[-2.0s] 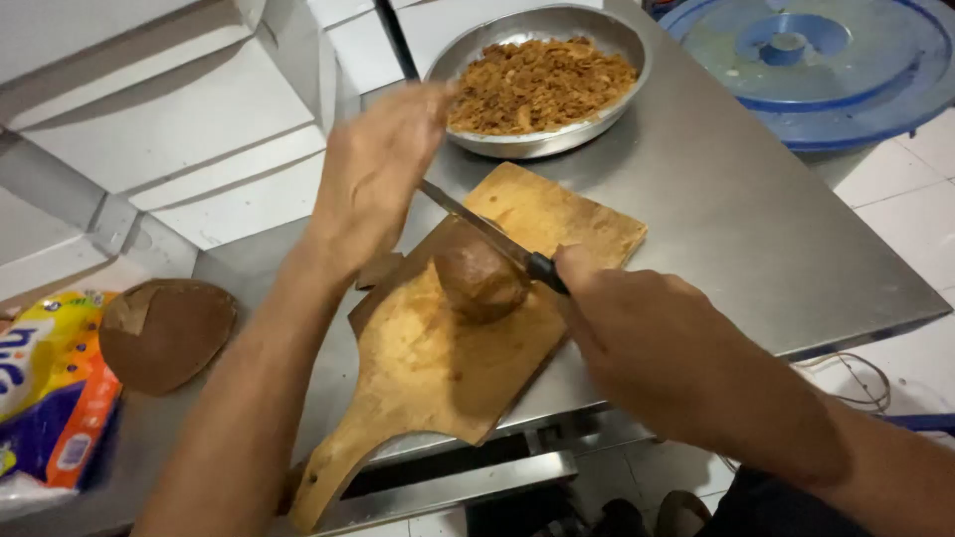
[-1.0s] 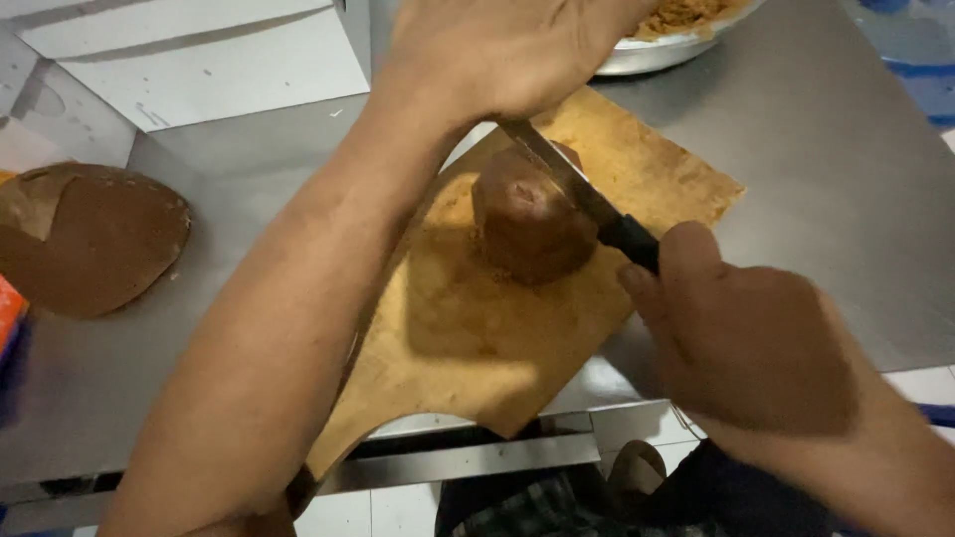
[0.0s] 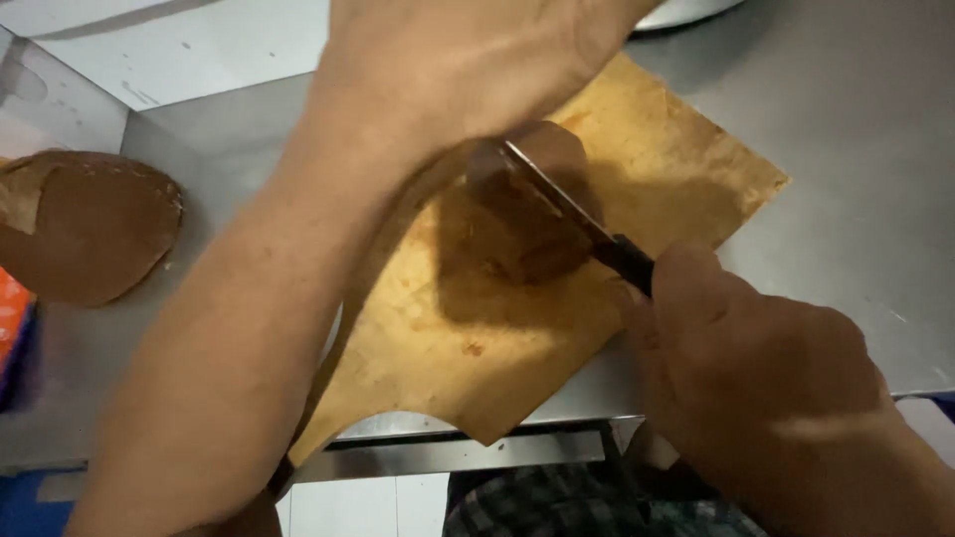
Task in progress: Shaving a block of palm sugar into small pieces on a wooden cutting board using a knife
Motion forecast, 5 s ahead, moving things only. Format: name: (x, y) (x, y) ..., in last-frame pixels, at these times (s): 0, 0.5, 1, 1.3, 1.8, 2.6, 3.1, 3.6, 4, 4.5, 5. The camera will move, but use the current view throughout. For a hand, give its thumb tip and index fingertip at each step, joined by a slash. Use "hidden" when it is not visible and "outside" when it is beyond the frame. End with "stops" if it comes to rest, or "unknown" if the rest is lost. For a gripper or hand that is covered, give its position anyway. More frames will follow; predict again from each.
black-handled knife: (585, 224) (616, 198) (599, 206) (626, 202) (602, 177) (647, 211) (651, 199) (637, 215) (625, 198) (597, 203) (625, 221)
partly shaved palm sugar block: (533, 206) (533, 206) (533, 206) (533, 206) (533, 206) (536, 214) (506, 169) (500, 189) (496, 189) (499, 191) (505, 190)
left hand: (456, 129)/(461, 98) (514, 46)/(499, 26) unknown
right hand: (672, 333)/(696, 337) (659, 291)/(744, 297) (620, 280)/(681, 301) (656, 277)/(703, 341) (667, 321)/(617, 163) (688, 283)/(644, 178) (686, 276)/(661, 170) (675, 288)/(648, 175) (699, 343)/(636, 183) (630, 314)/(599, 196) (656, 297)/(629, 184)

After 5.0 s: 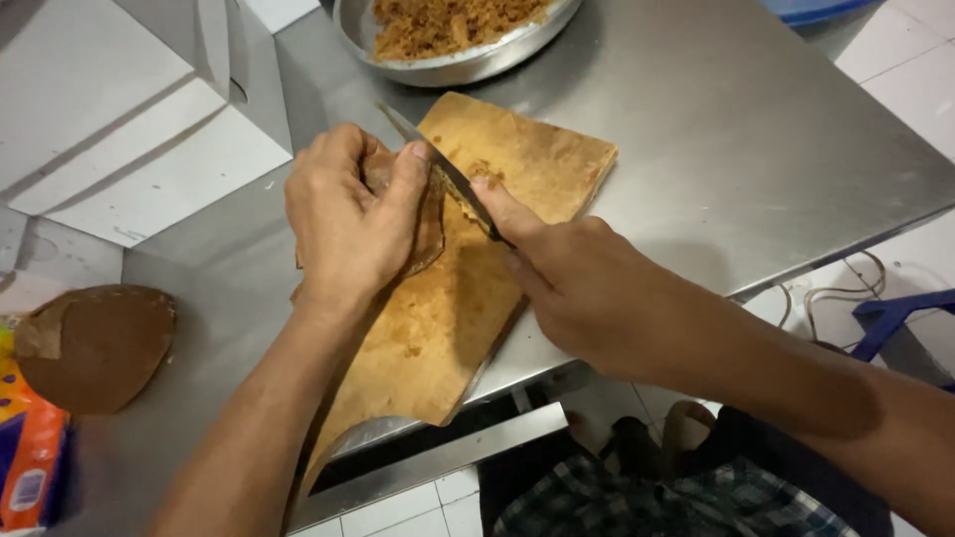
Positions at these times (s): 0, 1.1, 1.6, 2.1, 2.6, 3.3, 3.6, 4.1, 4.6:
black-handled knife: (475, 203) (501, 199) (483, 220) (505, 213) (506, 209) (487, 237) (506, 191) (488, 208) (488, 217)
partly shaved palm sugar block: (403, 212) (425, 209) (423, 209) (425, 208) (420, 212) (426, 210) (422, 206) (425, 210) (424, 213)
left hand: (415, 147)/(380, 180) (442, 156)/(401, 189) (445, 159)/(406, 190) (438, 156)/(397, 188) (430, 159)/(402, 182) (439, 159)/(399, 188) (427, 161)/(395, 187) (433, 155)/(396, 181) (435, 156)/(397, 175)
right hand: (507, 249)/(478, 177) (551, 270)/(506, 187) (502, 270)/(476, 236) (546, 280)/(509, 188) (537, 262)/(502, 226) (511, 296)/(486, 236) (555, 267)/(508, 181) (525, 285)/(485, 190) (512, 281)/(486, 189)

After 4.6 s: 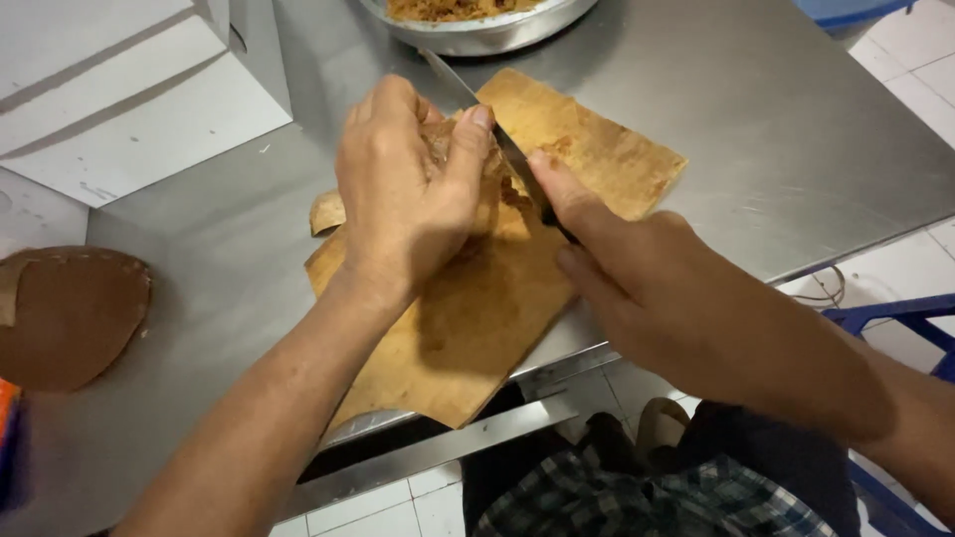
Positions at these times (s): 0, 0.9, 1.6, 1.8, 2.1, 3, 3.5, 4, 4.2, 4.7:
black-handled knife: (528, 180) (534, 170) (510, 193) (534, 214) (552, 167) (509, 183) (521, 195) (515, 189) (510, 197) (555, 163)
partly shaved palm sugar block: (452, 176) (453, 168) (453, 169) (460, 170) (431, 172) (447, 195) (445, 191) (449, 192) (455, 195) (455, 210)
left hand: (473, 111)/(427, 131) (471, 111)/(424, 135) (475, 114)/(427, 133) (529, 170)/(442, 140) (468, 168)/(417, 132) (455, 141)/(416, 167) (452, 138)/(414, 160) (453, 144)/(419, 164) (464, 149)/(421, 173) (462, 95)/(406, 28)
right hand: (554, 249)/(525, 152) (575, 240)/(533, 146) (510, 240)/(487, 189) (542, 232)/(489, 201) (605, 224)/(558, 143) (564, 284)/(524, 178) (546, 245)/(513, 186) (548, 268)/(506, 199) (534, 261)/(491, 203) (598, 244)/(596, 233)

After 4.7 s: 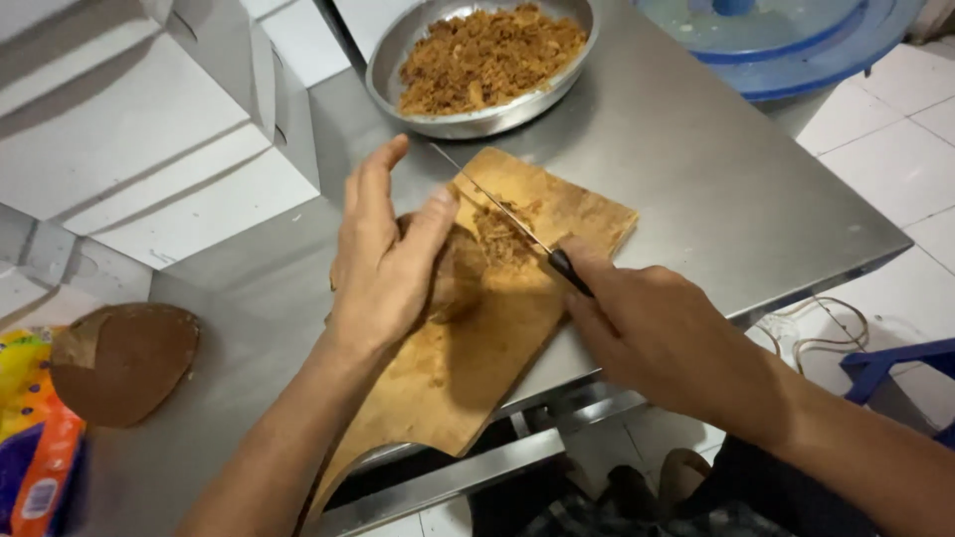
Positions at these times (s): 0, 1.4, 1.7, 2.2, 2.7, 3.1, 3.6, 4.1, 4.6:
black-handled knife: (525, 233) (513, 227) (512, 229) (500, 248) (508, 238) (511, 246) (513, 252) (511, 264) (511, 250)
partly shaved palm sugar block: (443, 273) (441, 257) (441, 253) (445, 259) (438, 259) (433, 272) (449, 272) (466, 272) (460, 278)
left hand: (442, 190)/(405, 139) (477, 267)/(414, 205) (482, 256)/(415, 190) (497, 280)/(416, 183) (478, 280)/(411, 212) (433, 269)/(426, 196) (480, 231)/(424, 243) (491, 238)/(435, 239) (246, 154)/(333, 108)
right hand: (562, 298)/(564, 288) (557, 272)/(514, 217) (576, 289)/(520, 223) (580, 305)/(507, 231) (569, 286)/(514, 223) (544, 294)/(512, 229) (552, 316)/(504, 243) (538, 314)/(511, 250) (548, 312)/(522, 236)

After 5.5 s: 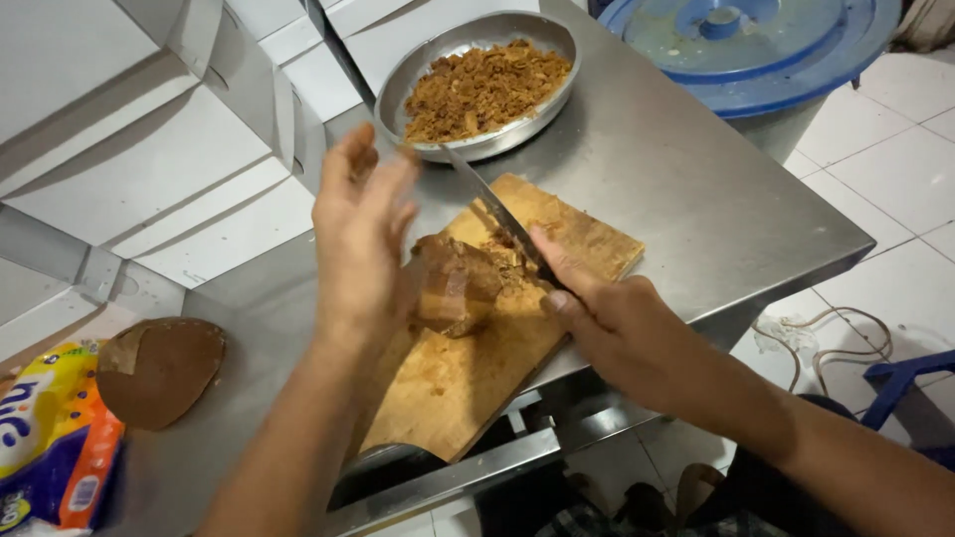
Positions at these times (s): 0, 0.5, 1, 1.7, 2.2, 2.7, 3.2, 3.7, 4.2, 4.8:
black-handled knife: (515, 231) (516, 260) (506, 255) (518, 253) (508, 262) (521, 280) (528, 271) (524, 214) (507, 239) (499, 259)
partly shaved palm sugar block: (454, 285) (456, 278) (463, 269) (457, 268) (464, 268) (460, 275) (459, 273) (430, 258) (429, 270) (418, 278)
wooden cutting board: (477, 321) (477, 321) (477, 321) (477, 321) (477, 321) (477, 321) (496, 331) (460, 317) (458, 303) (458, 303)
left hand: (399, 164)/(374, 126) (445, 221)/(448, 240) (474, 235)/(448, 251) (477, 234)/(449, 244) (475, 235)/(450, 245) (466, 235)/(443, 248) (479, 227)/(468, 248) (441, 209)/(422, 232) (445, 244)/(426, 258) (434, 241)/(406, 269)
right hand: (555, 294)/(529, 225) (547, 308)/(527, 241) (540, 316)/(510, 249) (544, 305)/(518, 240) (531, 316)/(516, 248) (542, 310)/(516, 254) (561, 319)/(534, 275) (559, 246)/(523, 209) (542, 269)/(508, 230) (545, 288)/(506, 245)

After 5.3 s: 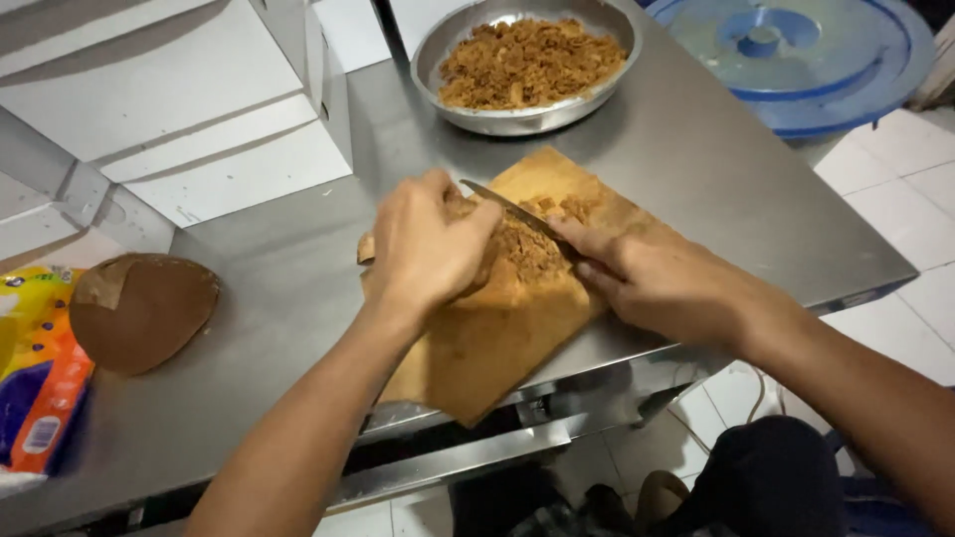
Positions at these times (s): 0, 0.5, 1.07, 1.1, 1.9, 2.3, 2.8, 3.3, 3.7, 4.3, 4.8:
black-handled knife: (543, 228) (563, 209) (561, 206) (561, 206) (549, 220) (589, 194) (555, 222) (567, 204) (561, 211) (555, 226) (558, 209)
partly shaved palm sugar block: (460, 243) (467, 208) (457, 227) stops
left hand: (483, 207)/(456, 225) (477, 157)/(463, 174) (470, 190)/(464, 196) (476, 195)/(466, 199) (478, 201)/(453, 216) stops
right hand: (579, 266)/(550, 213) (593, 262)/(570, 212) (597, 245)/(571, 212) (595, 244)/(569, 210) (592, 266)/(565, 216) (631, 240)/(604, 180) (596, 273)/(571, 220) (603, 254)/(578, 200) (598, 260)/(572, 207) (592, 261)/(563, 208) (594, 261)/(563, 207)

